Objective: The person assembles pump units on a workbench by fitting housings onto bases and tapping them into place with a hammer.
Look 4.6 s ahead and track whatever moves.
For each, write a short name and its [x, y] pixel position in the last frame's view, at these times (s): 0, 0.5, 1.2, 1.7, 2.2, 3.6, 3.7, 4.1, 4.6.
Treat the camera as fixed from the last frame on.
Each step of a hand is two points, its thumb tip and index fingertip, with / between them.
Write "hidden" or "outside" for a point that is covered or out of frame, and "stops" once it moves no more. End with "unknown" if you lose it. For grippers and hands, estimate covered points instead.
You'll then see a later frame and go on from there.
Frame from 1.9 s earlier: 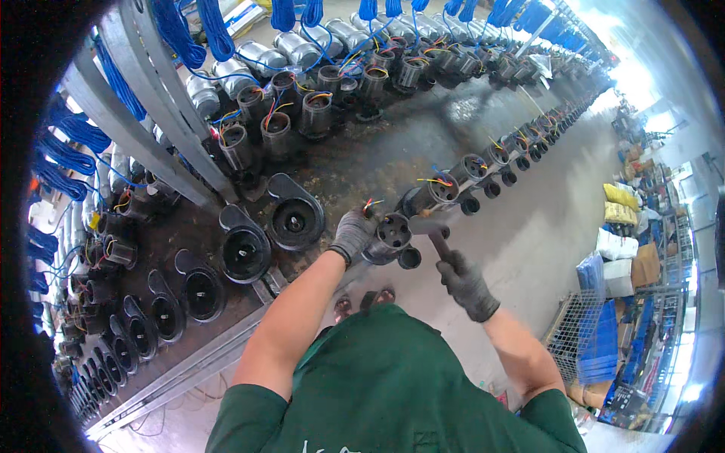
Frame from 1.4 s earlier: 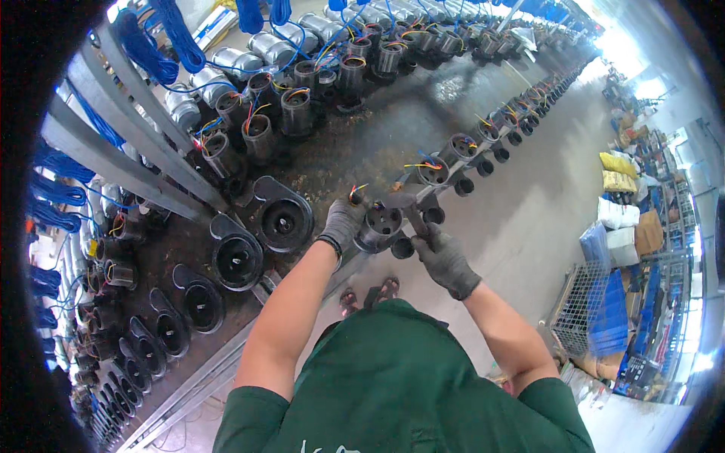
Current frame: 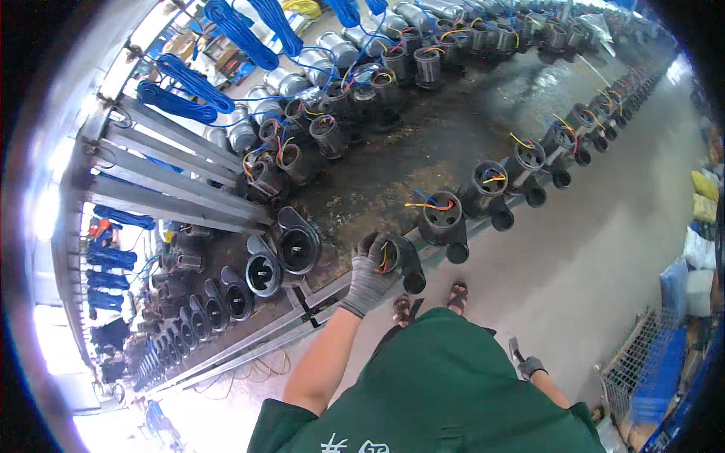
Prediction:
hammer: [517, 353] [528, 310] hidden hidden hidden hidden hidden hidden [523, 341]
pump unit with steel housing and black base: [397, 260] [387, 258] [364, 218] [334, 217] [347, 187] [339, 214] stops
left hand: [397, 270]/[380, 235] [401, 299]/[395, 286] [372, 228]/[373, 228] [325, 166]/[320, 173] [366, 192]/[340, 166] [392, 226]/[379, 200] [414, 235]/[403, 206] [445, 227]/[443, 197] [448, 224]/[433, 206]
right hand: [520, 364]/[525, 365] [530, 328]/[533, 331] [532, 352]/[538, 355] [517, 351]/[524, 353] [515, 355]/[520, 359] [523, 339]/[527, 344] [524, 339]/[527, 344] [524, 347]/[527, 353] [520, 357]/[522, 362]

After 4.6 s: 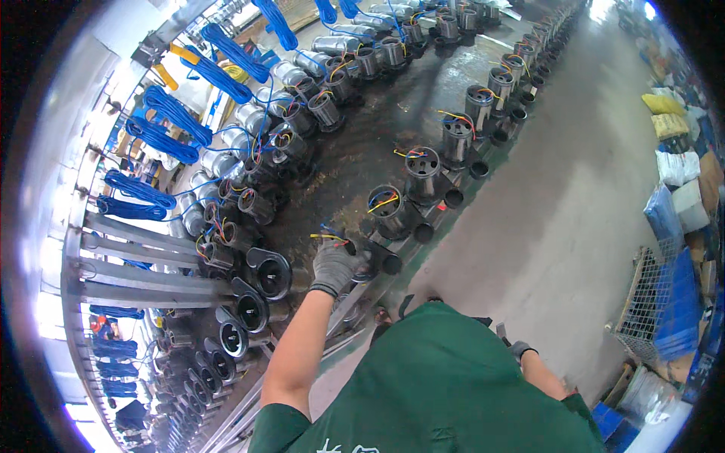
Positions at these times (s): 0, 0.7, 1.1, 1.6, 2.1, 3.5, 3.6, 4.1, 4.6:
hammer: [503, 335] [437, 271] [401, 264] [397, 265] [392, 265] [409, 258] [405, 259] [406, 261] [377, 233]
left hand: [364, 257]/[349, 245] [360, 265]/[349, 250] [366, 266]/[346, 256] [365, 265]/[347, 255] [352, 245]/[343, 240] [371, 258]/[365, 239] [372, 257]/[361, 236] [339, 237]/[340, 232] [342, 241]/[345, 237]
right hand: [504, 352]/[510, 355] [453, 289]/[452, 280] [418, 279]/[422, 274] [415, 284]/[418, 277] [416, 279]/[418, 274] [411, 279]/[420, 278] [408, 279]/[417, 278] [409, 281]/[418, 279] [377, 269]/[382, 263]

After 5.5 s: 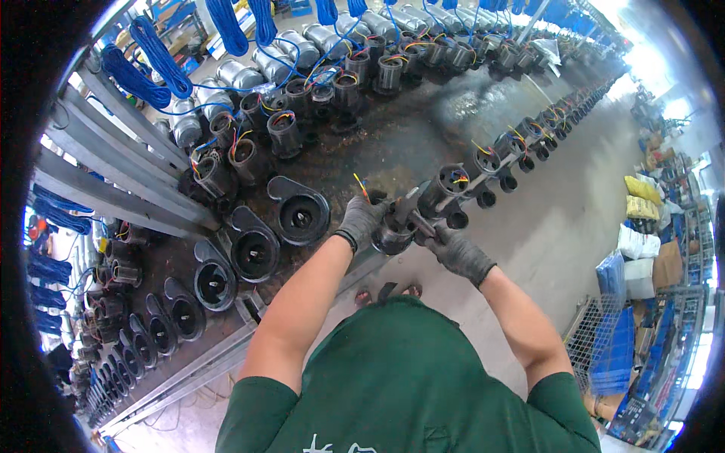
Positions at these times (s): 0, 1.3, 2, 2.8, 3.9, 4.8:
hammer: [415, 215] [441, 191] [422, 212] [417, 214] [430, 227] [437, 199]
right hand: [429, 242]/[426, 225] [435, 229]/[432, 213] [425, 244]/[421, 217] [427, 241]/[425, 224] [444, 257]/[449, 257] [444, 228]/[444, 224]

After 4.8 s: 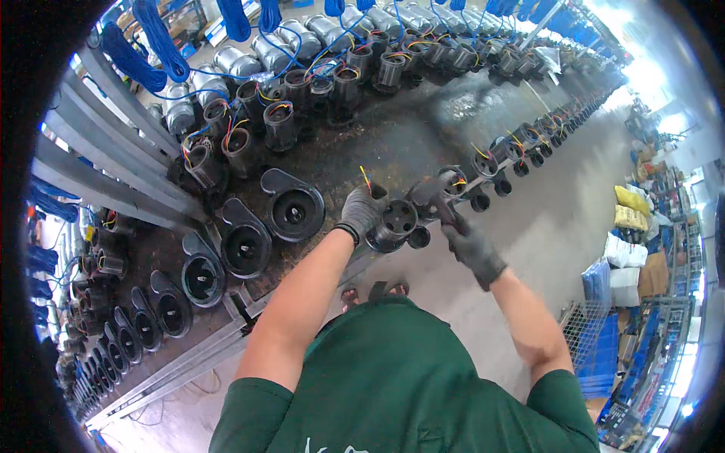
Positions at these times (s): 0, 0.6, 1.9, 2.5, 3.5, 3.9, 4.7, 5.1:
hammer: [436, 200] [416, 213] [416, 235] [432, 222] [499, 319] [496, 292] hidden hidden
pump unit with steel housing and black base: [394, 225] [392, 228] [396, 227] [399, 227] [384, 234] [385, 196] [339, 182] [363, 150]
left hand: [386, 197]/[382, 195] [393, 196]/[387, 192] [389, 202]/[387, 196] [383, 200]/[383, 195] [413, 264]/[399, 252] [393, 236]/[387, 231] [321, 143]/[311, 143] [378, 165]/[345, 136]
right hand: [442, 231]/[441, 226] [424, 242]/[423, 227] [426, 262]/[429, 252] [443, 253]/[442, 246] [506, 330]/[507, 332] [499, 306]/[502, 310] unknown

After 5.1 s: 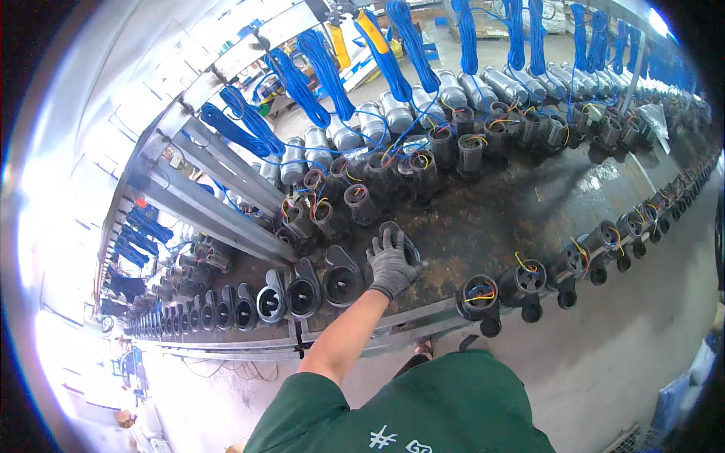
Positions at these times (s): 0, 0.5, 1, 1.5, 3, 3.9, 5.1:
hammer: hidden hidden hidden hidden [492, 320] [489, 318] [493, 296]
pump unit with steel housing and black base: [399, 250] [402, 252] [395, 257] [393, 268] stops
pump unit with steel housing and black base: [479, 299] [479, 299] [479, 299] [479, 299] [471, 302] [463, 299] [464, 305]
left hand: [422, 261]/[398, 230] [414, 280]/[406, 238] [415, 274]/[396, 241] [438, 321]/[445, 289] [468, 311]/[470, 282] [447, 265]/[452, 261] [476, 278]/[476, 276]

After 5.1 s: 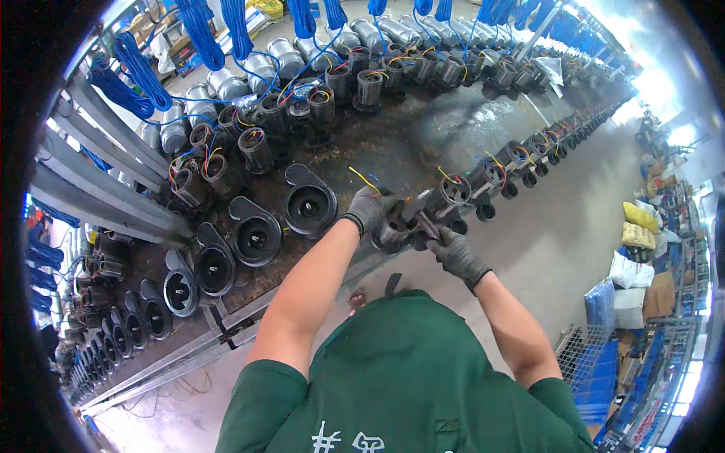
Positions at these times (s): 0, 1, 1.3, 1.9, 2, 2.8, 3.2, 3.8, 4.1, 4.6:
hammer: [421, 215] [415, 210] [415, 223] [414, 218] [416, 214] [399, 228] [444, 196] [414, 235] [428, 218] [404, 220]
left hand: [399, 200]/[399, 199] [398, 195]/[394, 196] [392, 201]/[392, 199] [391, 205]/[392, 202] [391, 204]/[389, 203] [387, 200]/[392, 197] [391, 201]/[391, 202] [387, 203]/[385, 203] [386, 200]/[388, 200] [379, 197]/[376, 199]
right hand: [427, 245]/[431, 240] [428, 238]/[425, 230] [424, 237]/[425, 226] [421, 240]/[421, 231] [420, 245]/[420, 231] [410, 254]/[409, 241] [433, 231]/[433, 215] [427, 265]/[433, 259] [422, 250]/[424, 237] [420, 252]/[423, 247]

